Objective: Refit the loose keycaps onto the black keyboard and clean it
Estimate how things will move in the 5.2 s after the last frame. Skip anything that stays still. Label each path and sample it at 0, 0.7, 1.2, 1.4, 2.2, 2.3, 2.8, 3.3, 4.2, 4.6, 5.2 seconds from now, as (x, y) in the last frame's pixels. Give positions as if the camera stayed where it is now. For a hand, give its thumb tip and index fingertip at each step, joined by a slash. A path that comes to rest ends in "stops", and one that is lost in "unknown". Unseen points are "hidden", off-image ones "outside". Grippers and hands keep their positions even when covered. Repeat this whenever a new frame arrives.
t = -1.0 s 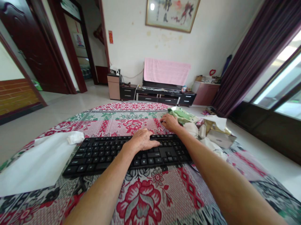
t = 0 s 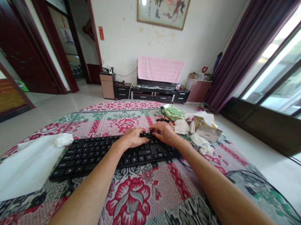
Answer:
black keycap: (151, 132) (148, 132) (148, 133) (148, 133) (146, 132) (146, 132) (146, 132) (145, 134) (145, 134) (153, 133) (149, 135)
left hand: (148, 140)/(148, 133) (145, 135)/(149, 135) (145, 135)/(147, 138) (146, 135)/(147, 138) (144, 129)/(144, 135) (144, 130)/(144, 136) (144, 131)/(145, 133) (141, 133)/(142, 134) (142, 132)/(142, 137) (140, 132)/(142, 133) (143, 134)/(145, 134)
right hand: (154, 133)/(149, 130) (150, 135)/(149, 132) (149, 137)/(147, 134) (151, 136)/(145, 133) (148, 132)/(148, 130) (148, 132)/(148, 130) (149, 133)/(144, 132) (147, 134)/(145, 133) (149, 136)/(145, 134) (156, 133)/(153, 133) (153, 138)/(151, 137)

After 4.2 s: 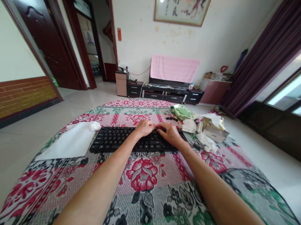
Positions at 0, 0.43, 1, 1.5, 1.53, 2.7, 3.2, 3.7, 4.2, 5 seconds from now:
black keycap: (156, 128) (162, 128) (159, 130) (160, 131) (160, 131) (162, 129) hidden hidden hidden hidden
black keycap: hidden hidden hidden hidden hidden (168, 118) (162, 119) (162, 120) (161, 128) (162, 129)
left hand: (154, 126)/(153, 131) (151, 126)/(153, 127) (154, 128)/(156, 129) (157, 131)/(160, 131) stops
right hand: (159, 130)/(156, 128) (165, 129)/(163, 128) (163, 132)/(161, 131) stops

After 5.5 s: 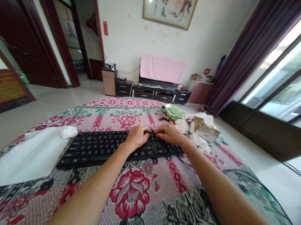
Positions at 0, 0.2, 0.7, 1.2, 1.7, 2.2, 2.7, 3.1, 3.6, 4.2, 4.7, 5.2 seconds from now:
black keycap: hidden hidden hidden hidden hidden (160, 118) (160, 129) (159, 132) stops
right hand: (158, 135)/(154, 136) (158, 136)/(155, 136) (157, 135)/(154, 135) (157, 135)/(154, 136) (164, 121)/(160, 120) (161, 120)/(159, 120) (164, 131)/(159, 129) (164, 134)/(157, 132) (165, 134)/(156, 135) (163, 134)/(160, 136) (162, 133)/(158, 136) (160, 132)/(163, 138)

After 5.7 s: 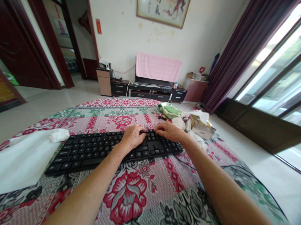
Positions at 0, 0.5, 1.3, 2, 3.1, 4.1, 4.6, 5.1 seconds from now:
black keycap: (155, 131) (155, 132) (155, 131) (155, 132) (155, 132) (160, 117) hidden hidden
black keycap: hidden hidden hidden hidden hidden hidden (158, 120) (161, 126)
right hand: (157, 132)/(156, 136) (156, 132)/(157, 137) (158, 133)/(157, 137) (160, 134)/(155, 136) (159, 134)/(155, 136) (165, 118)/(160, 117) (160, 120)/(157, 121) (163, 128)/(158, 126)

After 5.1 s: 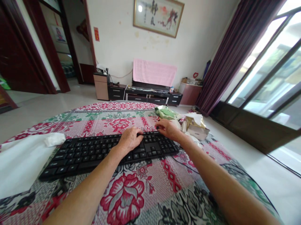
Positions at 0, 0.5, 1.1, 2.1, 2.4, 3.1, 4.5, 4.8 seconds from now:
black keycap: (158, 128) (157, 133) (157, 133) (157, 133) (156, 133) (157, 128) (155, 135) (155, 135)
right hand: (159, 130)/(155, 128) (161, 135)/(155, 134) (160, 135)/(154, 133) (160, 136)/(156, 133) (160, 136)/(155, 133) (159, 131)/(157, 129) (160, 136)/(155, 137) (160, 135)/(155, 137)

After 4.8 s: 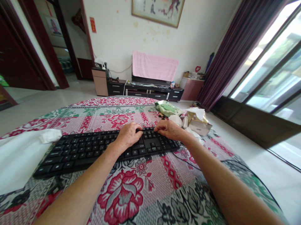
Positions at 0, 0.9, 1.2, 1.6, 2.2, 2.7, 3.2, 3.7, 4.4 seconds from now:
black keycap: (155, 131) (156, 131) (154, 130) (157, 130) (157, 130) (164, 118) hidden hidden hidden
black keycap: hidden hidden hidden hidden hidden hidden (162, 118) (162, 118) (157, 122)
left hand: (141, 132)/(142, 131) (141, 132)/(142, 131) (141, 132)/(142, 131) (141, 132)/(142, 131) (141, 132)/(142, 131) (144, 128)/(145, 128) (154, 130)/(154, 129) (154, 130)/(155, 128) (152, 124)/(153, 121)
right hand: (160, 131)/(155, 133) (160, 131)/(156, 134) (160, 131)/(153, 132) (160, 132)/(156, 132) (160, 131)/(157, 132) (168, 118)/(164, 118) (163, 121)/(162, 120) (163, 120)/(162, 120) (159, 125)/(154, 118)

